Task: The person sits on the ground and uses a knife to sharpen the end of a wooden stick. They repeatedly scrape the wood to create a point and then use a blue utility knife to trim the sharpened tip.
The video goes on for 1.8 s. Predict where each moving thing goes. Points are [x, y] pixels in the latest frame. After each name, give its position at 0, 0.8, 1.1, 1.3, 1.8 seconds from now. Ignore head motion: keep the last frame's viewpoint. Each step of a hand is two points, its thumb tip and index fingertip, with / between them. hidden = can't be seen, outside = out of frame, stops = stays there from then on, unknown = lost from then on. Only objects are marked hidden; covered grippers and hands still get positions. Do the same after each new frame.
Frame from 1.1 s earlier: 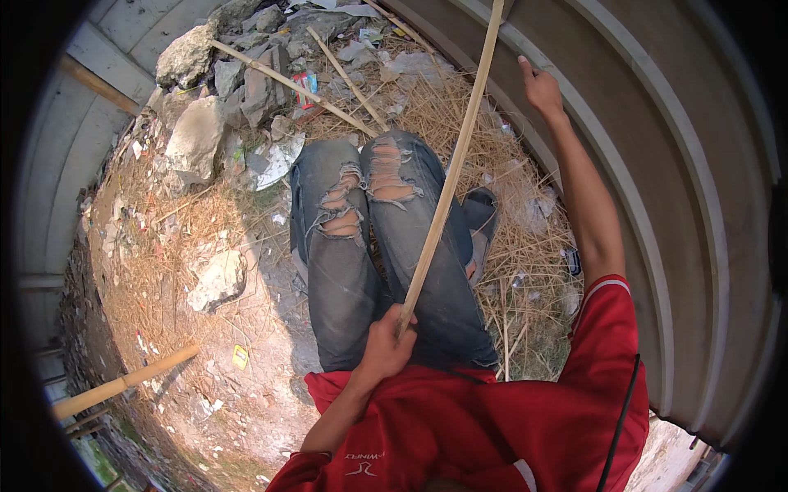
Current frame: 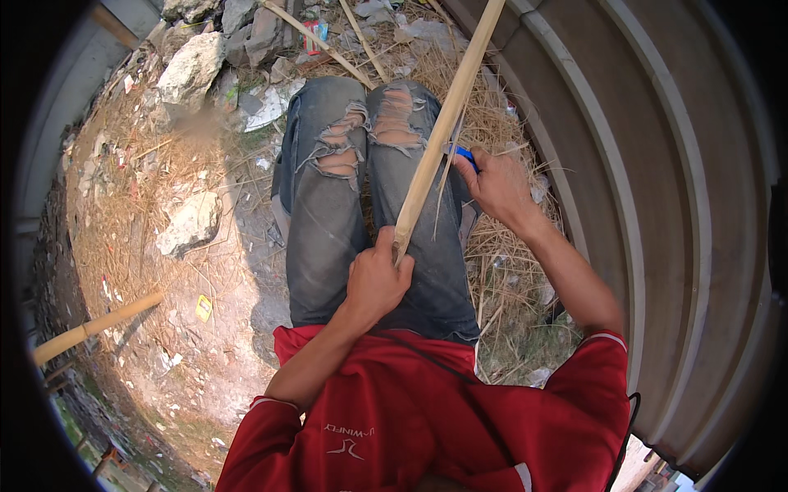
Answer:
long split bamboo stick: [445, 129] [466, 120] [449, 137] [450, 133] [442, 145]
blue utility knife: [465, 156] [435, 241] [472, 146] [456, 175] [420, 246]
right hand: [462, 163]/[485, 171] [427, 251]/[457, 247] [460, 166]/[483, 174] [453, 168]/[477, 175] [418, 257]/[447, 247]

